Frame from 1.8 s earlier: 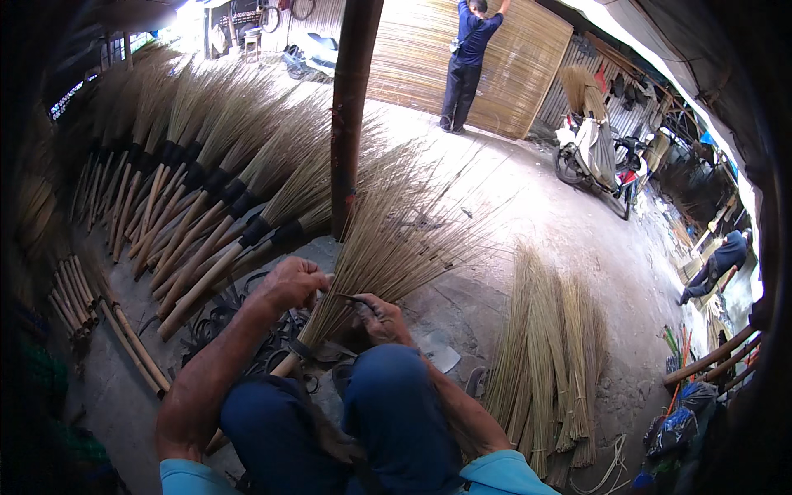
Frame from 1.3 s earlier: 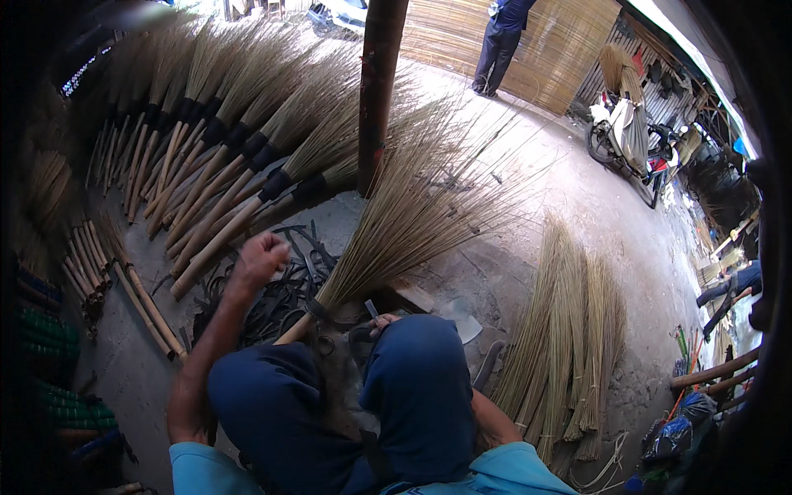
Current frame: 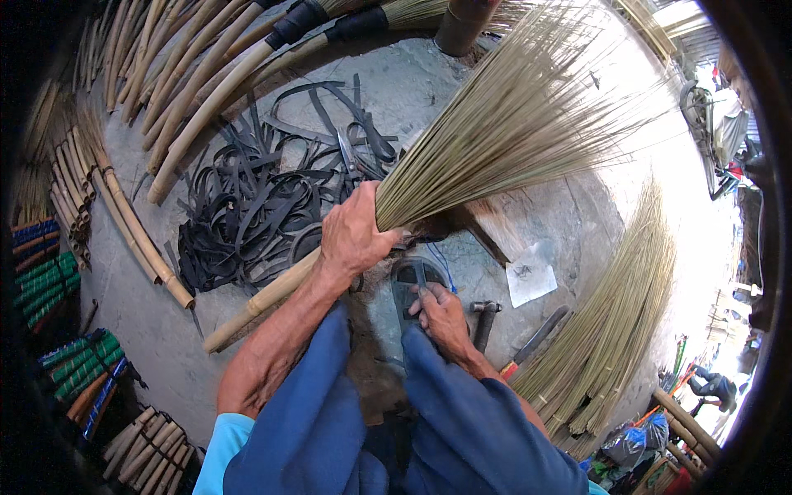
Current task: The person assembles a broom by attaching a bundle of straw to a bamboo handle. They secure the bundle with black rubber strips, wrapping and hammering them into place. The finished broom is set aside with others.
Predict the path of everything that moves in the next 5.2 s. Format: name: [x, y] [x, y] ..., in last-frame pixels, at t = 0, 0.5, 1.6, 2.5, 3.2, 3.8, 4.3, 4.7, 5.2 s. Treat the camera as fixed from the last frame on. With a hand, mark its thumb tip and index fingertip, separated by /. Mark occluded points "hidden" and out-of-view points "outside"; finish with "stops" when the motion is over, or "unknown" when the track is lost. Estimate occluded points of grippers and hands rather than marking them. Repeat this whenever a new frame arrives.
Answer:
straw broom with bamboo handle: [415, 188] [422, 189] [436, 196] [424, 197] [480, 134] [487, 100] [496, 102] stops
black rubber strip: [420, 276] [423, 273] [423, 275] [406, 261] [675, 440] [685, 408] stops
left hand: [400, 235]/[381, 187] [405, 236]/[387, 193] [403, 251]/[388, 198] [386, 242]/[380, 193] [360, 225]/[350, 186] [353, 215]/[343, 175] [358, 216]/[342, 178] [359, 223]/[349, 186] [354, 226]/[347, 184]
right hand: [421, 290]/[411, 292] [422, 291]/[412, 291] [421, 288]/[411, 285] [404, 272]/[404, 263] [664, 441]/[686, 434] [663, 424]/[675, 411] stops

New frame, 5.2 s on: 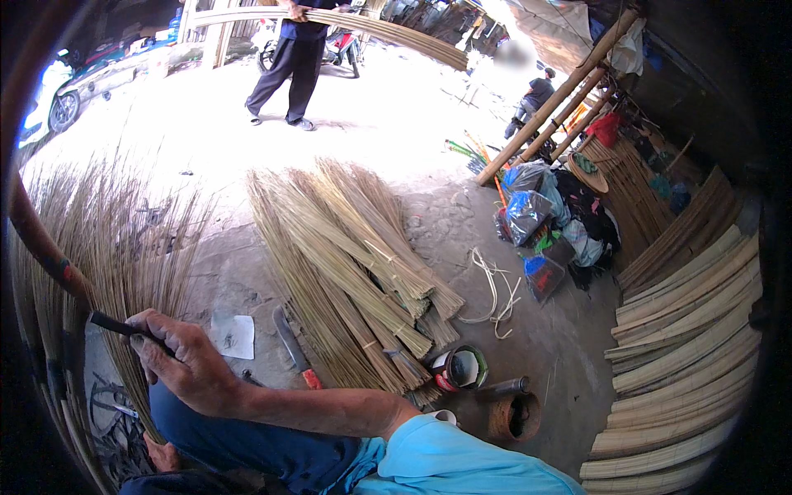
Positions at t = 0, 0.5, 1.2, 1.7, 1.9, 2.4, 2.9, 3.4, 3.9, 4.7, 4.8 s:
straw broom with bamboo handle: [124, 309] [128, 353] [146, 388] [159, 397] [159, 398] [154, 394] [155, 391] [157, 397] [167, 424] [153, 446] [154, 445]
black rubber strip: [123, 328] [122, 332] [134, 317] [196, 392] [198, 405] [200, 404] [201, 400] [199, 398] [198, 406] [196, 419] [200, 426]
left hand: [169, 436]/[148, 424] [172, 440]/[154, 427] [172, 431]/[144, 417] [180, 424]/[153, 412] [178, 420]/[153, 412] [173, 417]/[142, 403] [173, 414]/[145, 402] [175, 416]/[148, 404] [184, 446]/[154, 424] [174, 461]/[130, 438] [175, 463]/[132, 440]
right hand: [139, 344]/[131, 339] [141, 350]/[130, 341] [147, 336]/[130, 337] [201, 394]/[202, 398] [197, 403]/[199, 409] [204, 407]/[207, 412] [204, 404]/[206, 405] [200, 402]/[202, 399] [195, 406]/[198, 402] [189, 411]/[194, 408] [187, 414]/[192, 410]

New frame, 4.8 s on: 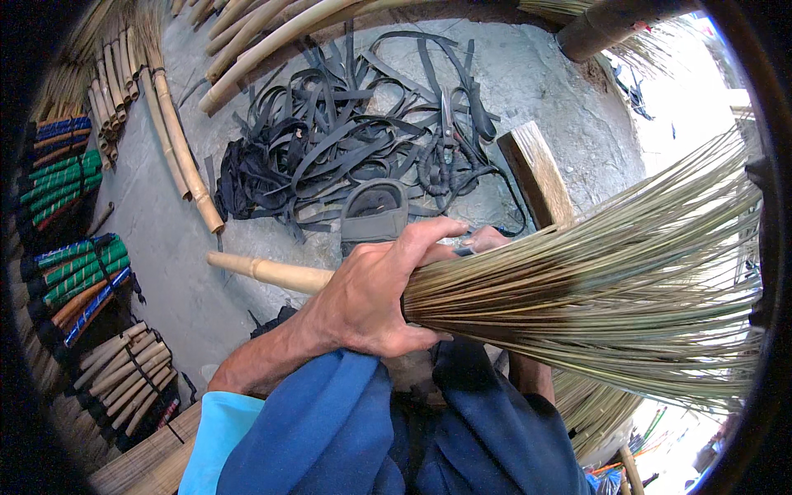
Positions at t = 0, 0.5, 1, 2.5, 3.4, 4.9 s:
straw broom with bamboo handle: [470, 293] [470, 298] [474, 299] [492, 206] [497, 209] [499, 232]
black rubber strip: [462, 250] [445, 267] [450, 267] [479, 250] [482, 214] [469, 239]
left hand: [441, 328]/[459, 222] [437, 339]/[450, 251] [440, 335]/[457, 253] [463, 237]/[468, 191] [470, 233]/[465, 200] [466, 256]/[468, 217]
right hand: [481, 239]/[478, 230] [478, 240]/[469, 228] [490, 253]/[461, 235] [488, 271]/[478, 286] [465, 160]/[484, 163] [493, 251]/[492, 239]

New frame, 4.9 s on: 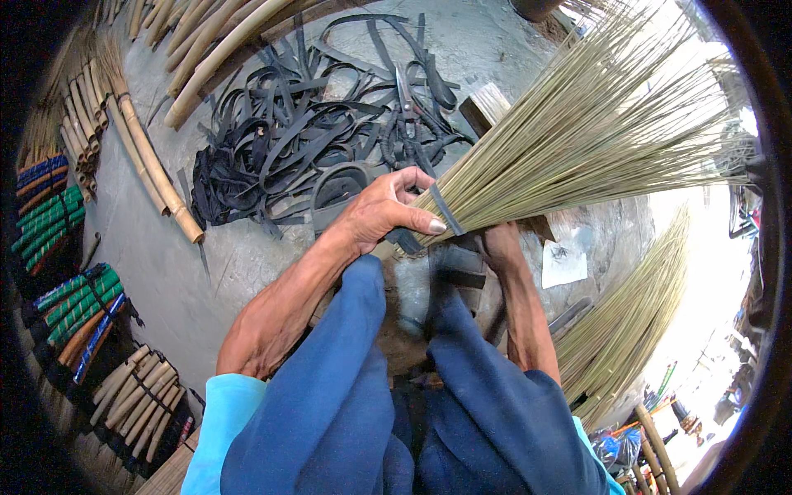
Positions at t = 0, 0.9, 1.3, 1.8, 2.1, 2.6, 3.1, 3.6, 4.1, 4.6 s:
straw broom with bamboo handle: [470, 198] [478, 187] [479, 173] [474, 153] [477, 154] [478, 154] [511, 144] [471, 166] [459, 154] [479, 183]
black rubber strip: [445, 212] [452, 199] [450, 191] [447, 180] [456, 199] [464, 208] [448, 176] [452, 176] [446, 169] [457, 203]
left hand: [438, 227]/[437, 188] [448, 227]/[444, 173] [443, 213]/[432, 166] [436, 195]/[421, 156] [440, 195]/[428, 151] [435, 193]/[420, 159] [436, 193]/[427, 172] [444, 193]/[430, 162] [444, 193]/[428, 153] [445, 216]/[457, 187]
right hand: [472, 221]/[469, 209] [463, 217]/[457, 203] [463, 219]/[461, 220] [464, 210]/[455, 218] [493, 213]/[483, 222] [520, 257]/[511, 270] [421, 128]/[440, 134] [431, 135]/[443, 131] [453, 165]/[460, 155] [472, 206]/[455, 207]

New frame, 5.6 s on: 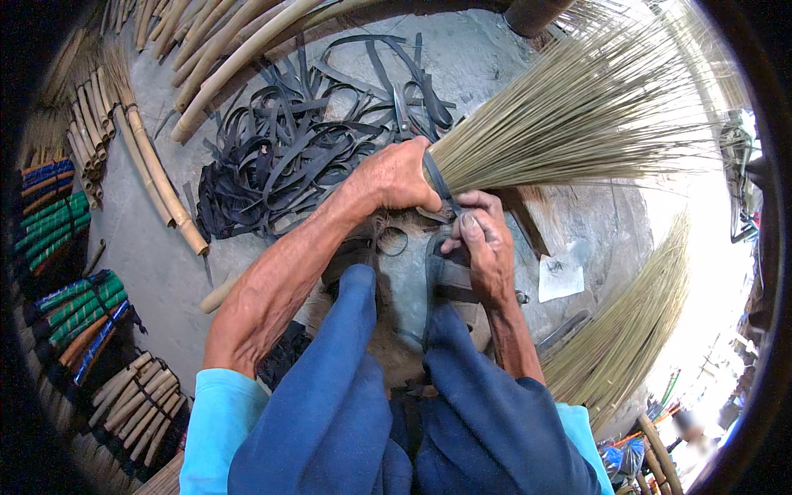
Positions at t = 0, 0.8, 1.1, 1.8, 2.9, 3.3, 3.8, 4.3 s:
straw broom with bamboo handle: [464, 155] [479, 157] [485, 158] [498, 166] [499, 165] [501, 166] [500, 167] [485, 179]
black rubber strip: [439, 182] [450, 189] [447, 189] [451, 193] [450, 197] [449, 191] [450, 188] [457, 193]
left hand: [430, 204]/[422, 161] [445, 195]/[425, 161] [439, 187]/[435, 169] [456, 213]/[453, 160] [457, 211]/[454, 164] [455, 211]/[453, 166] [453, 209]/[448, 171] [464, 213]/[450, 176]
right hand: [468, 214]/[455, 230] [483, 209]/[472, 220] [451, 213]/[453, 211] [454, 214]/[458, 214] [458, 213]/[461, 199] [455, 206]/[461, 191] [458, 208]/[463, 195] [494, 227]/[494, 209]

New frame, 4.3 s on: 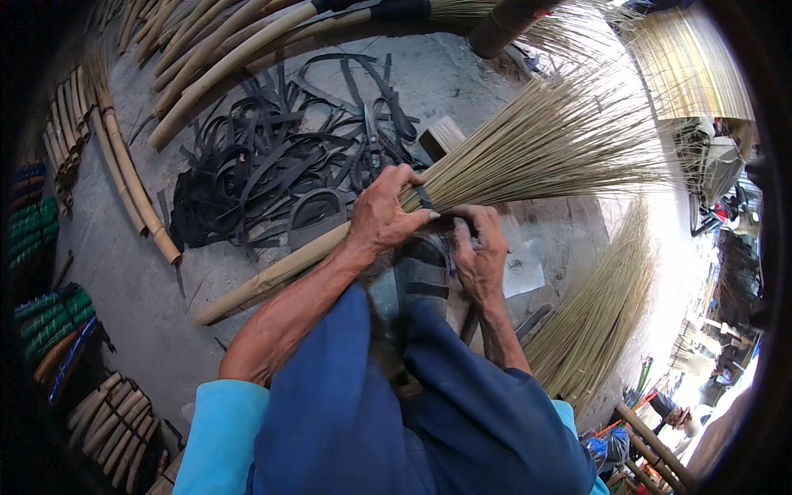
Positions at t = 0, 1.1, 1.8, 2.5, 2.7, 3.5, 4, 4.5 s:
straw broom with bamboo handle: [448, 183] [456, 186] [443, 185] [455, 182] [463, 178] stops
black rubber strip: [423, 197] [423, 201] [417, 194] [429, 192] [438, 187] [439, 188] [444, 188] [445, 189]
small metal nail: hidden hidden hidden hidden hidden [513, 255] [462, 206] [462, 202]
left hand: [430, 215]/[416, 182] [425, 214]/[413, 185] [427, 212]/[414, 179] [439, 209]/[426, 173] [447, 204]/[434, 167] [446, 206]/[433, 169] [448, 205]/[439, 165] [451, 207]/[441, 166]
right hand: [458, 225]/[458, 208] [448, 254]/[446, 235] [518, 278]/[520, 274] [505, 271]/[508, 267] [507, 269]/[511, 267] [504, 255]/[503, 251] [462, 209]/[473, 197] [459, 206]/[471, 194]

